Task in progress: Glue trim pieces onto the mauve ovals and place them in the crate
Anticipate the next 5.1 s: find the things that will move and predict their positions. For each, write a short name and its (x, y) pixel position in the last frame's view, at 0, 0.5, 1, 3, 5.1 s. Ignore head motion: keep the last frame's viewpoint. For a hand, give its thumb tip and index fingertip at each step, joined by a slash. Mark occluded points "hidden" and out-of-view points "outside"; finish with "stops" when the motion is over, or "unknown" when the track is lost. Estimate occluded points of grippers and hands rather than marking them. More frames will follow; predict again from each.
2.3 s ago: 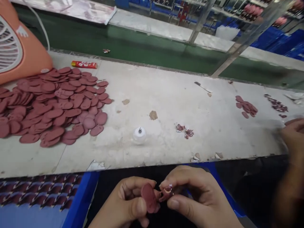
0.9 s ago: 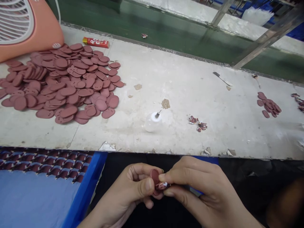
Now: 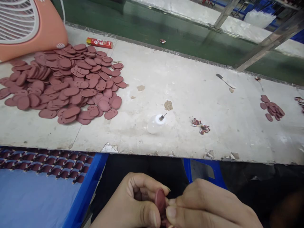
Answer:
mauve oval: (160, 202) (157, 183) (156, 179) (127, 163) outside
small maroon and white trim piece: (165, 194) (165, 195) (163, 191) (118, 173) hidden
left hand: (165, 219)/(164, 192) (163, 185)/(165, 183) (159, 180)/(163, 177) (112, 176)/(114, 179) (60, 125)/(59, 115)

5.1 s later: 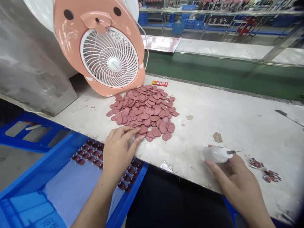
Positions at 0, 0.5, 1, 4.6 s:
white glue bottle: (218, 155) (278, 185) (291, 216) outside
mauve oval: (140, 135) (178, 171) outside (214, 201)
left hand: (141, 137)/(140, 130) (185, 172)/(176, 167) outside (223, 204)/(211, 191)
right hand: (209, 159)/(212, 151) (242, 187)/(241, 172) (238, 221)/(243, 200) outside/(299, 179)

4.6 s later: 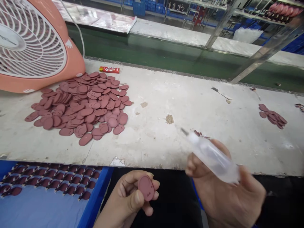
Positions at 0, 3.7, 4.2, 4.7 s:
white glue bottle: (213, 158) (164, 132) stops
mauve oval: (146, 188) (155, 182) (149, 185) (162, 193)
left hand: (148, 190)/(150, 176) (152, 189)/(159, 172) (149, 191)/(153, 173) (165, 212)/(162, 183)

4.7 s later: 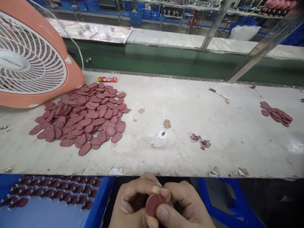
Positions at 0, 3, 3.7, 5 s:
mauve oval: (155, 205) hidden (160, 212) (158, 207)
small maroon and white trim piece: hidden (211, 181) (172, 205) (163, 209)
right hand: (160, 211)/outside (215, 180)/(210, 171) (174, 213)/(173, 205) (170, 212)/(163, 211)

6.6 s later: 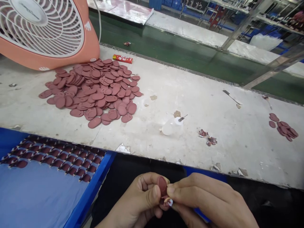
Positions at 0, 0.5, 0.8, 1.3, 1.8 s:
mauve oval: (162, 187) (161, 184) (160, 186) (159, 184) (157, 183)
small maroon and white trim piece: (168, 202) (166, 198) (166, 201) (164, 198) (161, 195)
left hand: (163, 188)/(167, 191) (161, 184)/(167, 190) (162, 185)/(168, 192) (160, 184)/(165, 190) (158, 182)/(162, 189)
right hand: (176, 198)/(168, 198) (174, 196)/(167, 196) (175, 198)/(168, 199) (172, 196)/(164, 196) (170, 194)/(161, 195)

